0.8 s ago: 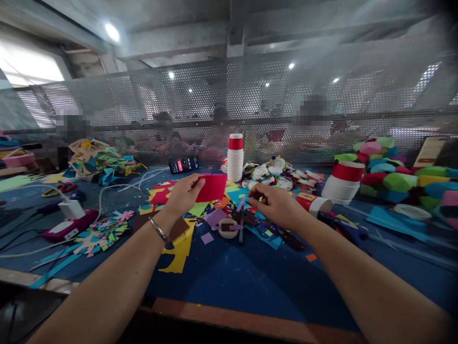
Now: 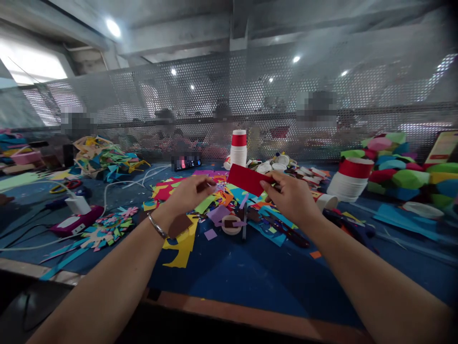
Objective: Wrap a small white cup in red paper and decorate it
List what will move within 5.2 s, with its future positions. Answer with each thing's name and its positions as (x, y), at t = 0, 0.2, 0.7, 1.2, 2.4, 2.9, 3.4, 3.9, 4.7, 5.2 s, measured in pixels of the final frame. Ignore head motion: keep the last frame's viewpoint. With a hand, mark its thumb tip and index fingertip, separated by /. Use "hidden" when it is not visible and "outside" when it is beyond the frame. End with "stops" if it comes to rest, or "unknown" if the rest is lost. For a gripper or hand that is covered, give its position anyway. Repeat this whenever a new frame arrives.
red paper sheet: (248, 180) (248, 182) (241, 195) (236, 198) (230, 188) (230, 192) (240, 197) (234, 212) (235, 230) (227, 209)
small white cut-down cup: (231, 225) (231, 224) (228, 207) (229, 203) hidden hidden (234, 197) (235, 205) (234, 218) (220, 202)
left hand: (216, 190)/(216, 187) (235, 236)/(232, 210) (233, 219)/(231, 201) (236, 213)/(225, 179) (234, 202)/(232, 190) (238, 202)/(237, 196) (232, 201)/(234, 194) (235, 199)/(238, 200) (238, 219)/(237, 210) (224, 203)/(221, 193)
right hand: (263, 182)/(261, 182) (263, 183)/(261, 184) (256, 192)/(254, 192) (251, 198)/(248, 200) (249, 199)/(241, 198) (244, 204)/(240, 199) (244, 200)/(243, 198) (244, 202)/(244, 206) (242, 214)/(244, 220) (251, 223)/(252, 224)

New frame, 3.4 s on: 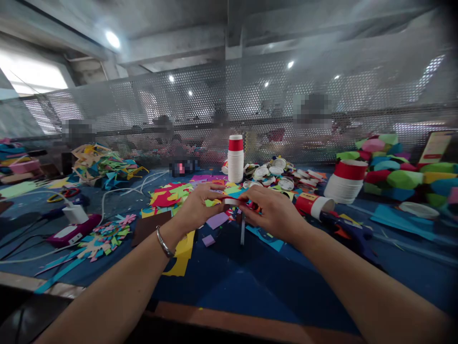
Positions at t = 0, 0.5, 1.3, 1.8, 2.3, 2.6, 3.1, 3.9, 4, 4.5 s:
red paper sheet: (236, 202) (231, 217) (232, 235) (223, 214) (224, 201) (224, 202) (225, 257) (228, 259) stops
small white cut-down cup: (231, 202) (231, 211) (231, 223) (216, 207) (217, 196) (216, 196) (221, 240) (227, 244) stops
left hand: (230, 206)/(231, 199) (232, 204)/(235, 205) (235, 224)/(234, 214) (221, 208)/(218, 198) (223, 195)/(218, 188) (223, 198)/(219, 190) (226, 242)/(230, 230) (227, 243)/(232, 237) (227, 244)/(233, 235) (227, 244)/(228, 237)
right hand: (241, 205)/(240, 203) (241, 207)/(241, 211) (239, 219)/(242, 224) (248, 227)/(249, 228) (265, 218)/(272, 218) (267, 220)/(272, 218) (248, 231)/(243, 228) (263, 218)/(264, 217) (276, 217)/(277, 217) (353, 239)/(363, 235)

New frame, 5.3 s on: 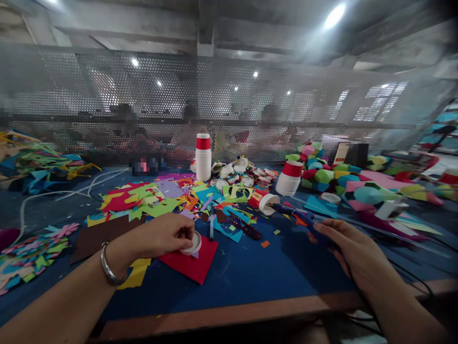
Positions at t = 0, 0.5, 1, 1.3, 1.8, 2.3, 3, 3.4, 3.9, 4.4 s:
blue hot glue gun: (312, 226) (308, 228) (270, 231) (238, 230) (227, 232) (226, 230) (227, 230) (225, 226) (222, 220) (224, 216)
left hand: (191, 244)/(188, 246) (192, 244)/(188, 246) (191, 245)/(190, 241) (192, 245)/(192, 229) (191, 244)/(190, 235) stops
right hand: (312, 226)/(320, 224) (319, 237)/(318, 233) (273, 234)/(287, 258) (238, 243)/(261, 258) (233, 247)/(256, 257) (232, 245)/(253, 256) (234, 244)/(254, 255) (234, 239)/(255, 252) (229, 233)/(249, 245) (226, 230)/(244, 242)

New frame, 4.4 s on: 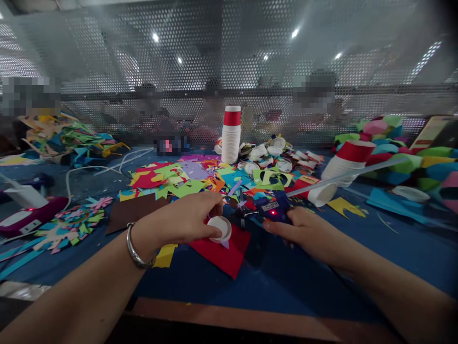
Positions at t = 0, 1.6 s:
blue hot glue gun: (270, 208) (297, 206)
left hand: (221, 235)/(218, 220) (233, 224)/(234, 219)
right hand: (262, 223)/(285, 239) (278, 215)/(299, 243)

